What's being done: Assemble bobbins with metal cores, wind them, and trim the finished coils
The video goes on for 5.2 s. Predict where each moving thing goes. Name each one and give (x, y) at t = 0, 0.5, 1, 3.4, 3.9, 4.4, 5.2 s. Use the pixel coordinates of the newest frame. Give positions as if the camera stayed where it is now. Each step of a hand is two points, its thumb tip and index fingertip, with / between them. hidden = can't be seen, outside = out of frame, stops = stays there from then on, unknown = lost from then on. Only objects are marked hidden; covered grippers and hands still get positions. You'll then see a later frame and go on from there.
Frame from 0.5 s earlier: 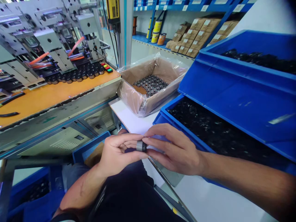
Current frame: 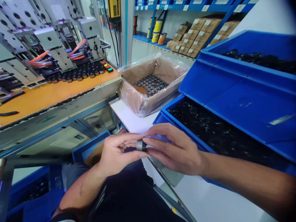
metal stator core: (140, 145) (139, 145) (139, 146) (101, 132) (100, 135) (120, 136) (148, 142)
black plastic bobbin half: (144, 146) (144, 147) (144, 147) (98, 132) (97, 136) (118, 136) (145, 142)
left hand: (149, 158)/(146, 136) (148, 159)/(146, 137) (149, 159)/(147, 138) (111, 139)/(103, 126) (107, 141)/(102, 128) (128, 145)/(123, 129) (156, 153)/(152, 134)

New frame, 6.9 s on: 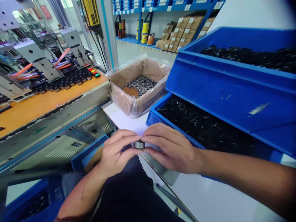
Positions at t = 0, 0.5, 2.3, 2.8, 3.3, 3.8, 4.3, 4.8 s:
metal stator core: (139, 145) (83, 112) hidden hidden hidden hidden hidden hidden
metal stator core: hidden hidden hidden (118, 101) (106, 145) (121, 149) (131, 146) (129, 147)
black plastic bobbin half: hidden hidden hidden hidden (129, 137) (132, 145) (134, 147) (132, 148)
left hand: (141, 152)/(143, 137) (86, 114)/(84, 111) unknown
right hand: (145, 147)/(141, 142) (143, 146)/(138, 133) (170, 117)/(164, 124) (163, 117)/(161, 121) (135, 134)/(132, 136) (138, 143)/(135, 143) (139, 144)/(133, 143) (137, 151)/(131, 142)

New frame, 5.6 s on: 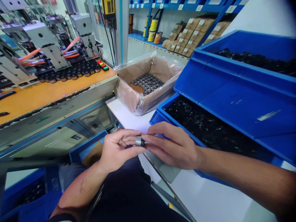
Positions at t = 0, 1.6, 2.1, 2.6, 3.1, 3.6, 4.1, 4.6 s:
metal stator core: (138, 141) (109, 134) (109, 132) (118, 132) (144, 139) (144, 141) (148, 147) (148, 140)
black plastic bobbin half: (143, 142) (106, 134) (107, 133) (115, 133) (141, 139) (141, 140) hidden hidden
black plastic bobbin half: hidden hidden hidden (179, 103) (150, 141) (150, 143) (148, 143) (148, 135)
left hand: (146, 153)/(141, 134) (117, 140)/(109, 131) (116, 140)/(113, 128) (126, 143)/(122, 127) (154, 152)/(149, 133) (155, 154)/(150, 134) (150, 152)/(151, 142) (143, 141)/(149, 127)

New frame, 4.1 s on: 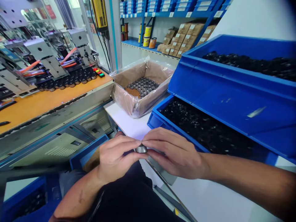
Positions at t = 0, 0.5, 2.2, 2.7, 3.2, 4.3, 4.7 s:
metal stator core: (142, 149) (142, 142) hidden hidden hidden hidden hidden
black plastic bobbin half: (142, 145) (141, 137) hidden hidden hidden hidden hidden
left hand: (145, 154)/(144, 143) (137, 143)/(143, 129) (132, 79)/(130, 76) (136, 88)/(135, 86) unknown
right hand: (149, 149)/(143, 147) (147, 145)/(144, 139) (182, 122)/(173, 127) (186, 118)/(173, 122) (177, 118)/(171, 122) (136, 151)/(137, 151) (139, 144)/(137, 142)

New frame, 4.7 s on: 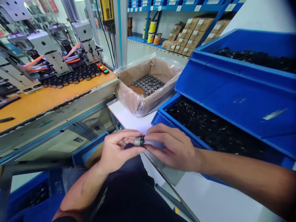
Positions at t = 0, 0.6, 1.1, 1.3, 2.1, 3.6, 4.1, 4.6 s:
metal stator core: (137, 141) (139, 144) (138, 144) (138, 144) (139, 145) (115, 137) (117, 134) (122, 131)
black plastic bobbin half: (142, 141) (143, 144) (143, 146) (143, 144) (143, 146) (112, 139) (114, 135) (119, 132)
left hand: (147, 152)/(142, 134) (148, 157)/(143, 136) (148, 157)/(143, 136) (148, 157)/(142, 137) (147, 158)/(144, 136) (122, 144)/(115, 136) (124, 140)/(122, 130) (128, 140)/(124, 124)

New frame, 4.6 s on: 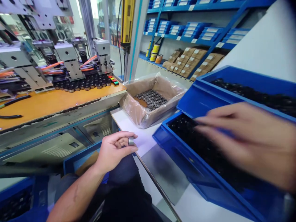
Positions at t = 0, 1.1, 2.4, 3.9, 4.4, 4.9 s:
metal stator core: (131, 142) (152, 155) (161, 154) hidden hidden hidden
black plastic bobbin half: (129, 142) (149, 155) hidden hidden hidden hidden
black plastic bobbin half: (196, 123) (158, 157) (159, 149) hidden hidden hidden
left hand: (138, 151)/(134, 135) (161, 169)/(157, 148) (158, 166)/(156, 140) (145, 97)/(143, 93) unknown
right hand: (199, 129)/(196, 124) (162, 158)/(160, 154) (164, 157)/(162, 153) (177, 138)/(178, 146) (186, 138)/(181, 144) (178, 134)/(176, 141)

